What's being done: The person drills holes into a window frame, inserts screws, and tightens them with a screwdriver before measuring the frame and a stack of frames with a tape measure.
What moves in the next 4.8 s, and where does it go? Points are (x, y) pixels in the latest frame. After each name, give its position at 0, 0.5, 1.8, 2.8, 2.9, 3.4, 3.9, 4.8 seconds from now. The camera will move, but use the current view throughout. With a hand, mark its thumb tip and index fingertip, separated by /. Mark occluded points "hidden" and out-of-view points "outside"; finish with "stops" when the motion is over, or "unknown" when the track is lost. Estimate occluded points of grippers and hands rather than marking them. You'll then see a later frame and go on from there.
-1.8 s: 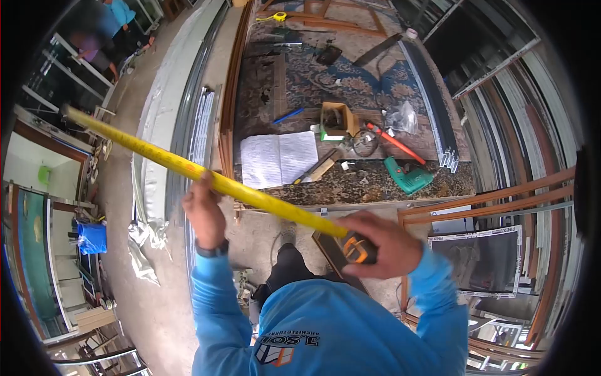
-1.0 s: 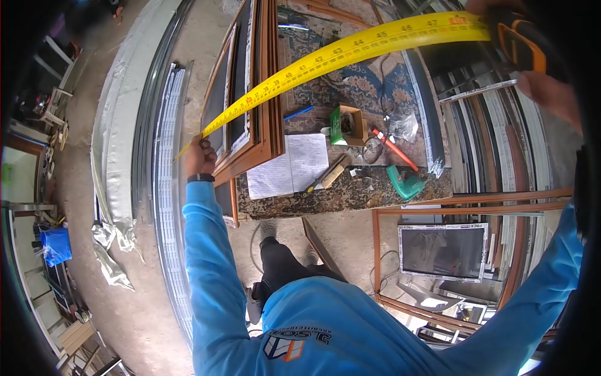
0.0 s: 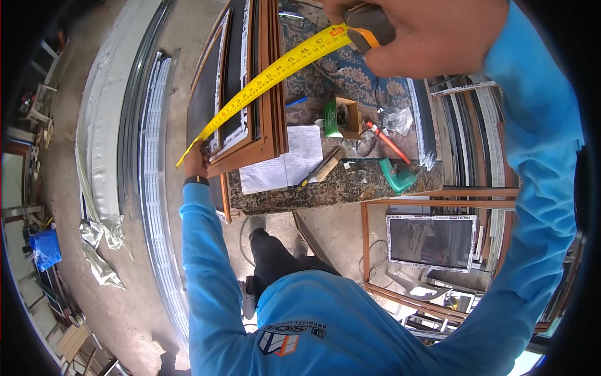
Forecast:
black and orange tape measure with yellow blade: (370, 27) (326, 42) (266, 54) (273, 43) (273, 45) (290, 50) (259, 66) (279, 57)
left hand: (199, 138)/(207, 141) (200, 145)/(204, 150) (223, 175)/(219, 171) (218, 167)/(217, 168) (219, 164)/(218, 164) (234, 158)/(230, 157) (220, 166)/(223, 166) (225, 163)/(229, 172)
right hand: (385, 63)/(390, 27) (354, 72)/(367, 47) (287, 64)/(258, 42) (282, 64)/(271, 34) (282, 66)/(272, 36) (287, 73)/(291, 43) (274, 76)/(287, 53) (297, 82)/(297, 49)

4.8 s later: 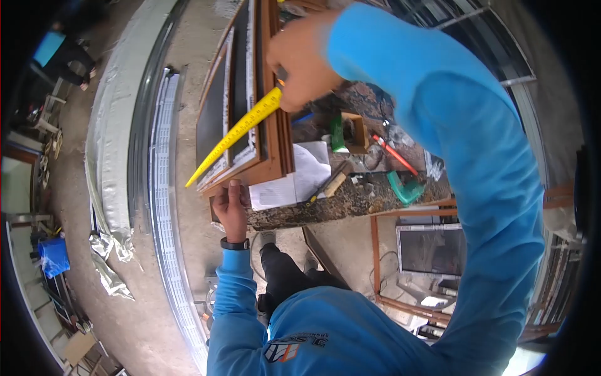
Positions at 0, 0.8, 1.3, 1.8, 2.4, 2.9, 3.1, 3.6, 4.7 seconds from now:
black and orange tape measure with yellow blade: (283, 81) (268, 80) (274, 77) (281, 74) (285, 67) (328, 69) (358, 103) (384, 162) (325, 125)
left hand: (235, 182)/(239, 190) (229, 178)/(236, 180) (229, 178)/(233, 181) (228, 181)/(233, 182) (231, 184)/(235, 185) (177, 177)/(202, 163) (153, 165)/(162, 157) (331, 135)/(337, 123) (243, 156)/(233, 149)
right hand: (300, 106)/(300, 72) (267, 106)/(272, 68) (270, 105)/(277, 70) (274, 100)/(280, 65) (277, 91)/(277, 65) (315, 97)/(308, 77) (350, 135)/(320, 89) (384, 193)/(372, 109) (322, 125)/(327, 110)

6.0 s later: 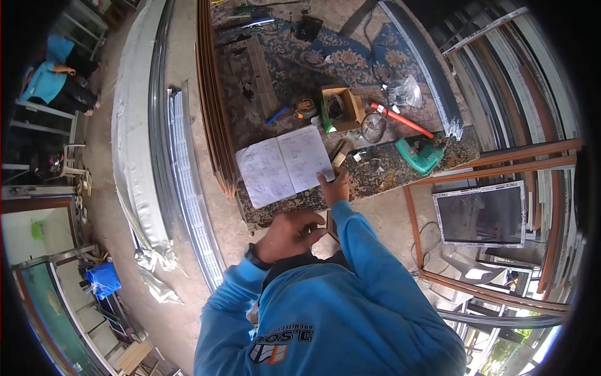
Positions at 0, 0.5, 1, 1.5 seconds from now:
black and orange tape measure with yellow blade: (304, 109) (304, 109) (302, 112) (263, 152)
left hand: (323, 232)/(323, 224) (309, 182)/(305, 170) (282, 205)/(273, 188) (215, 196)/(206, 187)
right hand: (323, 175)/(336, 166) (279, 212)/(276, 201) (304, 112)/(294, 97) (269, 162)/(248, 146)

